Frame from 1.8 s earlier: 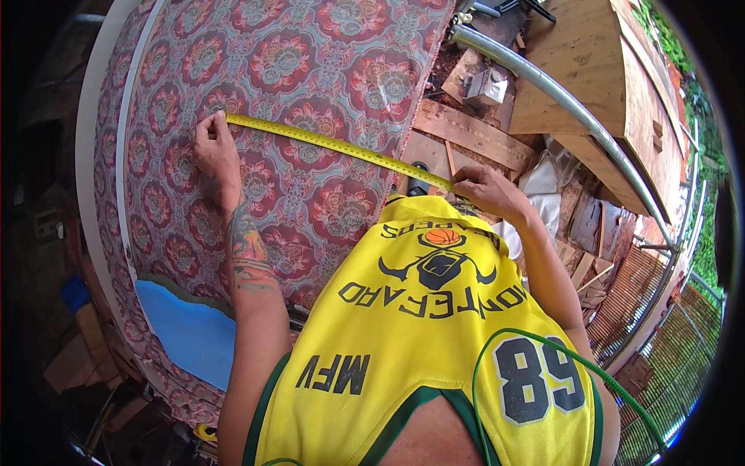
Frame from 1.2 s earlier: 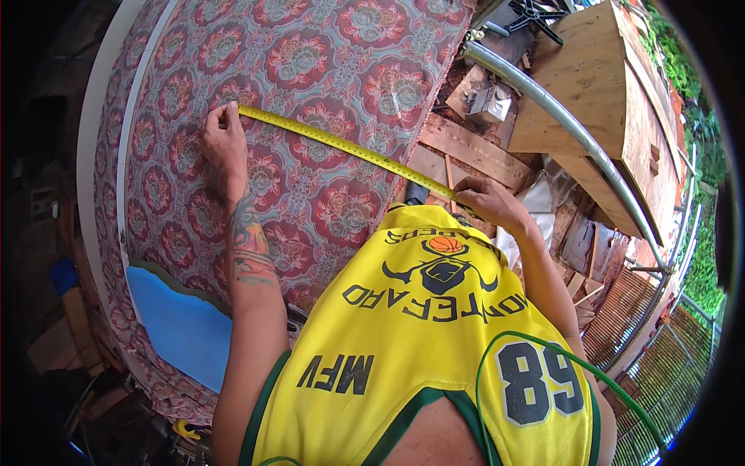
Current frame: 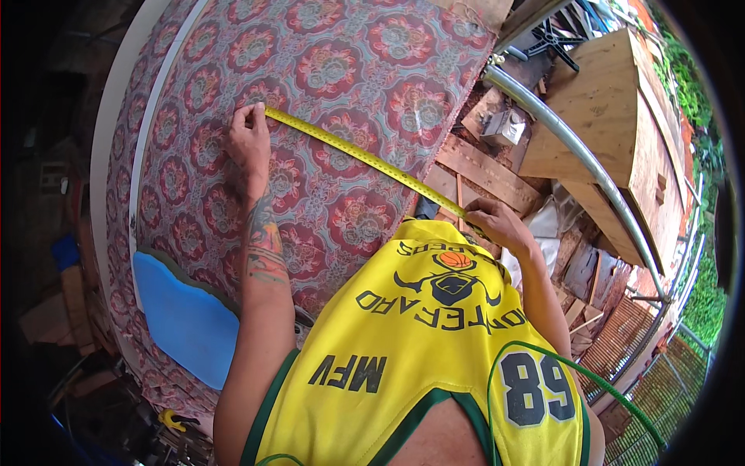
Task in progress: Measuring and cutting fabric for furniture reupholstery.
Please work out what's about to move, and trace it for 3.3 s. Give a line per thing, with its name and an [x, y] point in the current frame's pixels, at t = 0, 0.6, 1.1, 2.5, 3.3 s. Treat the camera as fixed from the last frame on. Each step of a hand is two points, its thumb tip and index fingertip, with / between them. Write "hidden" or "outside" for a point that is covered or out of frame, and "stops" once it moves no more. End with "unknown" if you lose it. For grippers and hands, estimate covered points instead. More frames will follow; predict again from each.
left hand: [258, 103]/[253, 107] [260, 105]/[259, 107] [261, 105]/[259, 106] [263, 105]/[262, 106] [388, 214]/[392, 212]

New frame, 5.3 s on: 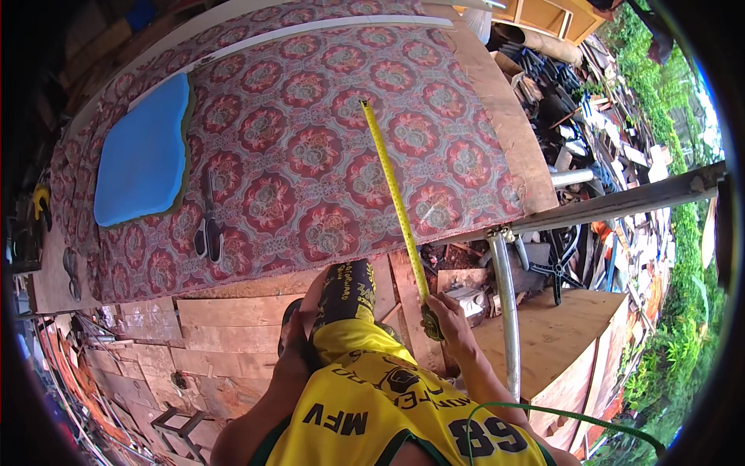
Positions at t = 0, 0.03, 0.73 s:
left hand: [334, 298]/[332, 298] [335, 296]/[333, 296] [318, 148]/[314, 141]

